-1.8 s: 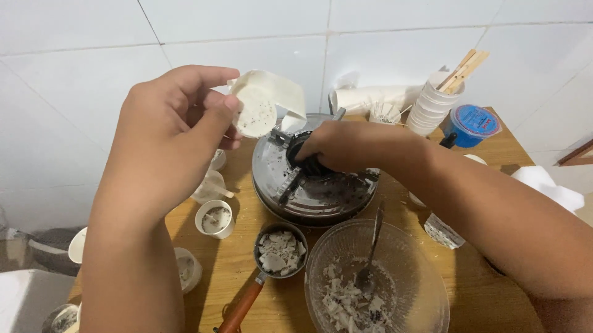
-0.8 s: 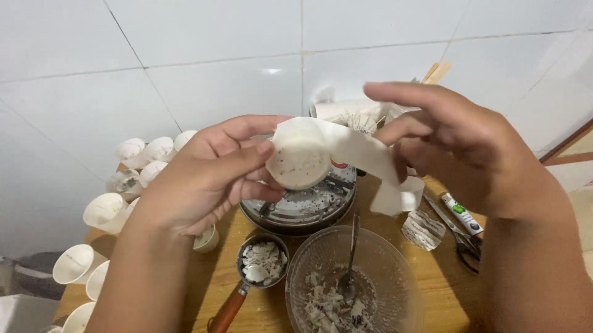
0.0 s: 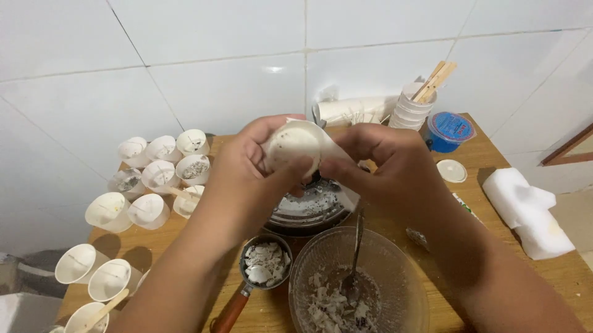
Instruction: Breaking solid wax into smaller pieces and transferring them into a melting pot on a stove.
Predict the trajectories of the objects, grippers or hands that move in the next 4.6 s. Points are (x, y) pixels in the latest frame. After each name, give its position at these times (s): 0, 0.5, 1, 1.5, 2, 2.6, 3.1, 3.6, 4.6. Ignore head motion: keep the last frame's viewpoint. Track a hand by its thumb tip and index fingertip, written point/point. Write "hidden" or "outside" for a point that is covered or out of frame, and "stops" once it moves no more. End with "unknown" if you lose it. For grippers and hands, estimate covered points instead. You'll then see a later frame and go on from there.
round paper cup bottom: (294, 151) (298, 171) (310, 191) (315, 197) (313, 230) (333, 264) (345, 247) (392, 178) (460, 172)
long white paper cup strip: (335, 159) (338, 161) (364, 216) (376, 191) (394, 192) (408, 187) (324, 147) (302, 122) (327, 168)
left hand: (312, 158)/(308, 127) (312, 187)/(308, 126) (323, 207)/(333, 151) (331, 208)/(328, 141) (310, 242)/(340, 182) (326, 273)/(353, 222) (338, 256)/(359, 169) (349, 211)/(335, 124) (339, 195)/(326, 160)
right hand: (324, 165)/(327, 159) (344, 174)/(349, 172) (343, 189)/(342, 189) (368, 191)/(376, 202) (407, 196)/(410, 196) (391, 161)/(392, 175) (390, 137)/(384, 134) (413, 182)/(406, 188) (463, 131)/(469, 135)

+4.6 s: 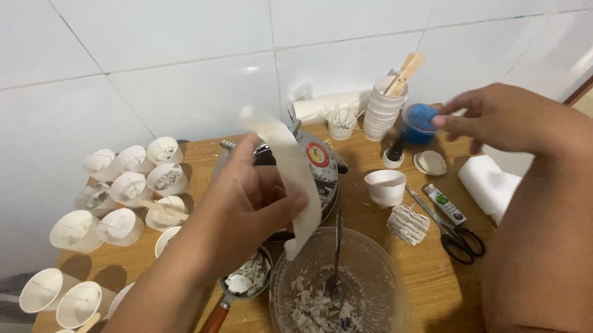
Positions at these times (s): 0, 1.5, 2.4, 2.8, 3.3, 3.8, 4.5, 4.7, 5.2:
long white paper cup strip: (295, 171) (305, 206) (315, 170) (333, 185) (280, 165) (246, 166) (282, 180) (298, 195) (305, 203)
white lighter with green apple print: (444, 203) (444, 203) (444, 203) (444, 203) (444, 203) (453, 202) (375, 188) (376, 199) (366, 212)
left hand: (308, 199)/(294, 163) (297, 177)/(298, 154) (302, 186)/(305, 179) (302, 197)/(305, 183) (251, 177)/(255, 166) (225, 183)/(225, 167) (254, 200)/(254, 186) (263, 211)/(265, 199) (271, 217)/(274, 204)
right hand: (432, 123)/(439, 126) (303, 172)/(314, 176) (342, 158)/(354, 154) (384, 187)/(391, 160) (444, 187)/(433, 168) (440, 200)/(452, 190) (388, 199)/(365, 213) (375, 169)/(371, 216) (357, 183)/(373, 232)

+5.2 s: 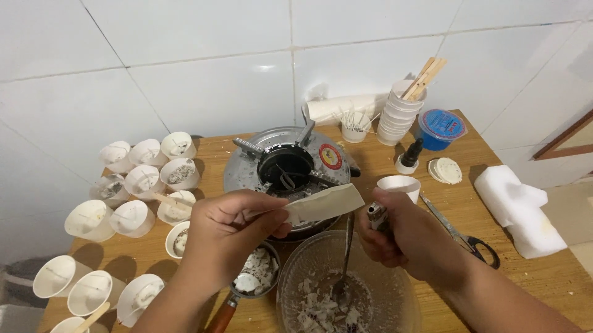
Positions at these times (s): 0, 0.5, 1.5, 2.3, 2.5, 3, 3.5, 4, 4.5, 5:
long white paper cup strip: (317, 205) (316, 202) (309, 197) (308, 195) (306, 195) (273, 162) (273, 159) (280, 165) (282, 165) (279, 160)
white lighter with green apple print: (379, 218) (374, 221) (372, 220) (371, 219) (378, 215) (427, 162) (425, 159) stops
left hand: (282, 217)/(286, 204) (280, 216)/(285, 201) (276, 213)/(277, 197) (274, 211)/(276, 196) (273, 210)/(277, 197) (240, 182)/(245, 167) (246, 164)/(260, 151) (256, 159)/(270, 152) (259, 160)/(272, 156) (252, 156)/(269, 146)
right hand: (370, 188)/(384, 239) (362, 202)/(382, 246) (360, 190)/(384, 242) (360, 184)/(385, 245) (370, 199)/(387, 238) (438, 144)/(428, 164) (443, 137)/(418, 152) (445, 135)/(422, 147) (443, 135)/(420, 150) (438, 135)/(419, 152)

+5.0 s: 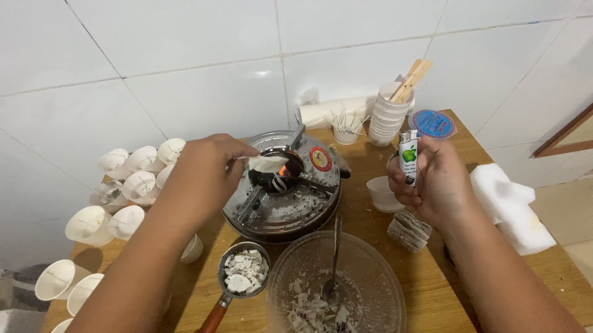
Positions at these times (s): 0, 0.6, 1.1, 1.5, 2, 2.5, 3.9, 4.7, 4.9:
long white paper cup strip: (266, 164) (277, 171) (273, 177) (273, 177) (273, 177) (273, 177) (261, 170) (261, 175) (257, 181)
white lighter with green apple print: (408, 158) (404, 161) (418, 143) (435, 176) (442, 208) (432, 204) stops
black-handled scissors: (449, 240) (449, 240) (449, 240) (449, 240) (449, 240) (446, 243) (300, 176) (282, 184) (279, 187)
left hand: (239, 160)/(255, 150) (254, 160)/(261, 152) (134, 186)/(134, 176) (188, 297)/(190, 283) (205, 303)/(205, 284) (201, 276)/(204, 254) (212, 224)/(212, 219) stops
right hand: (419, 136)/(402, 152) (415, 137)/(396, 153) (417, 158)/(420, 152) (444, 188)/(448, 182) (435, 197)/(454, 208) (462, 256)/(469, 251) (317, 186)/(322, 188) (301, 185)/(310, 192) (302, 186)/(320, 198)

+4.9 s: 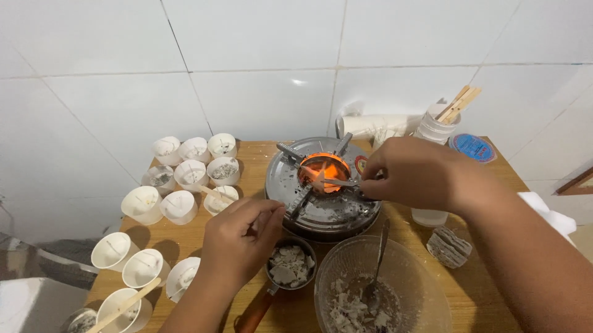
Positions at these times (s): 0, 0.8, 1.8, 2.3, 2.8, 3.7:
black-handled scissors: (356, 184) (353, 192) (364, 189) (387, 193) (356, 184) (357, 185)
right hand: (370, 187)/(384, 200) (358, 201)/(375, 205) (375, 199)/(397, 213) (388, 203)/(389, 194) (355, 194)/(366, 192) (359, 193)/(378, 208)

